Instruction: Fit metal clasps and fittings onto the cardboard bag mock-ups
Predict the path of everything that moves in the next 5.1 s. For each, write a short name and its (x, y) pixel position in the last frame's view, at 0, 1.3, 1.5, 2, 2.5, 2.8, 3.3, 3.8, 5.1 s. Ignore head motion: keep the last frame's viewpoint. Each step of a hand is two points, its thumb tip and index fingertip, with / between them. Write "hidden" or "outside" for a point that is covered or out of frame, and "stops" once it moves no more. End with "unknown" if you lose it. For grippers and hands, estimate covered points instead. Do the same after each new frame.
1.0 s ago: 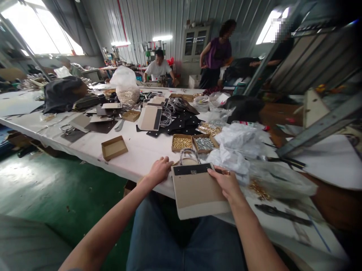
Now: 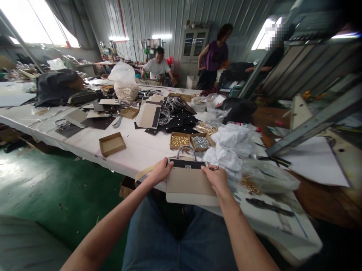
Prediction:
beige bag mock-up with black strip and handle: (191, 182) (189, 183) (189, 182) (186, 181) (186, 182) (185, 182) (185, 183) (178, 186) (181, 186)
small silver metal clasp: hidden hidden hidden hidden hidden hidden (229, 190) (168, 165) (170, 166)
right hand: (202, 167)/(206, 168) (202, 168)/(202, 166) (203, 168)/(204, 167) (244, 183)/(241, 179) (237, 198)/(234, 193) (237, 203)/(233, 199) (228, 191)/(228, 191) (173, 163)/(171, 164) (170, 168)/(169, 165)

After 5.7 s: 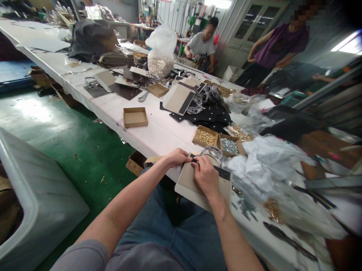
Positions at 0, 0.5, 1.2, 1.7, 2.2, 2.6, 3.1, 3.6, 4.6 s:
right hand: (194, 163)/(193, 159) (199, 162)/(195, 158) (194, 161)/(194, 158) (194, 163)/(193, 161) (195, 164)/(195, 155) (194, 164)/(194, 155) (194, 165)/(193, 157) (196, 164)/(195, 160) (206, 168)/(205, 160)

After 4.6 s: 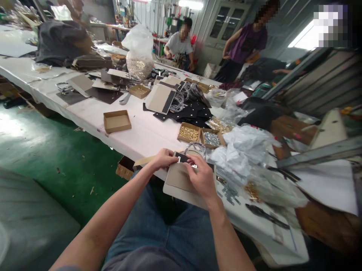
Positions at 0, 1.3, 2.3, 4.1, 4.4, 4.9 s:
black pliers: (266, 215) hidden (181, 157) (177, 153) (173, 155) (201, 155)
left hand: (180, 160)/(173, 162) (176, 162)/(172, 162) (174, 162)/(172, 163) (174, 163)/(170, 163) (173, 163)/(170, 163) (178, 161)/(176, 160)

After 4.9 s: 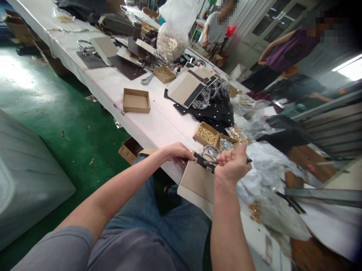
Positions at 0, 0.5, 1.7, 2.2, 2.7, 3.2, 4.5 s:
beige bag mock-up with black strip and handle: (204, 184) (209, 190) (206, 188) (206, 190) (204, 191) (204, 191) (201, 188)
black pliers: (227, 164) (226, 169) (213, 162) (216, 176) (209, 161) (210, 158) (207, 160)
small silver metal clasp: (193, 157) (200, 163) (196, 162) (198, 164) hidden hidden hidden
left hand: (197, 162)/(194, 160) (203, 167)/(199, 166) (197, 166)/(193, 166) (196, 166)/(192, 166) stops
right hand: (244, 143)/(233, 161) (241, 150)/(230, 167) (222, 143)/(214, 160) (229, 166)/(216, 181) (212, 132)/(214, 144) (211, 132)/(214, 148) (216, 141)/(211, 156)

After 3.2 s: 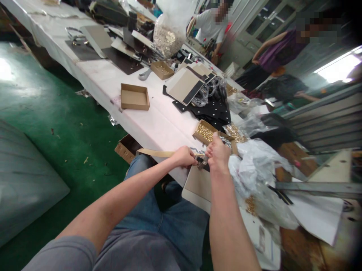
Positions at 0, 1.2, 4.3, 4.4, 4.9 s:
beige bag mock-up with black strip and handle: (206, 188) (203, 185) (212, 187) (215, 188) (212, 184)
black pliers: (212, 156) (208, 157) (270, 213) (277, 229) (318, 257)
left hand: (197, 163)/(193, 164) (195, 163)/(193, 164) (201, 164)/(196, 164) (205, 164)/(198, 163) (213, 156)/(200, 159)
right hand: (213, 130)/(216, 145) (220, 138)/(214, 154) (276, 190)/(275, 208) (270, 203)/(271, 216) (262, 220)/(263, 226)

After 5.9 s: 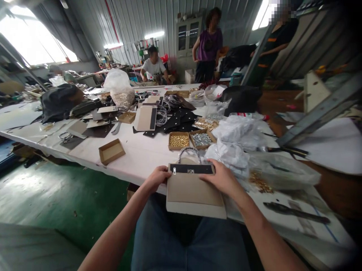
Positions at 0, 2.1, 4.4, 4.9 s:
beige bag mock-up with black strip and handle: (195, 190) (200, 185) hidden (227, 180)
small silver metal clasp: (174, 171) (175, 166) hidden (197, 146)
roll of tan tape: hidden hidden (177, 176) (181, 167)
left hand: (175, 174)/(172, 174) (163, 182)/(169, 173) (175, 183)/(168, 166) (177, 176)/(180, 172)
right hand: (201, 174)/(207, 160) (198, 174)/(200, 169) unknown

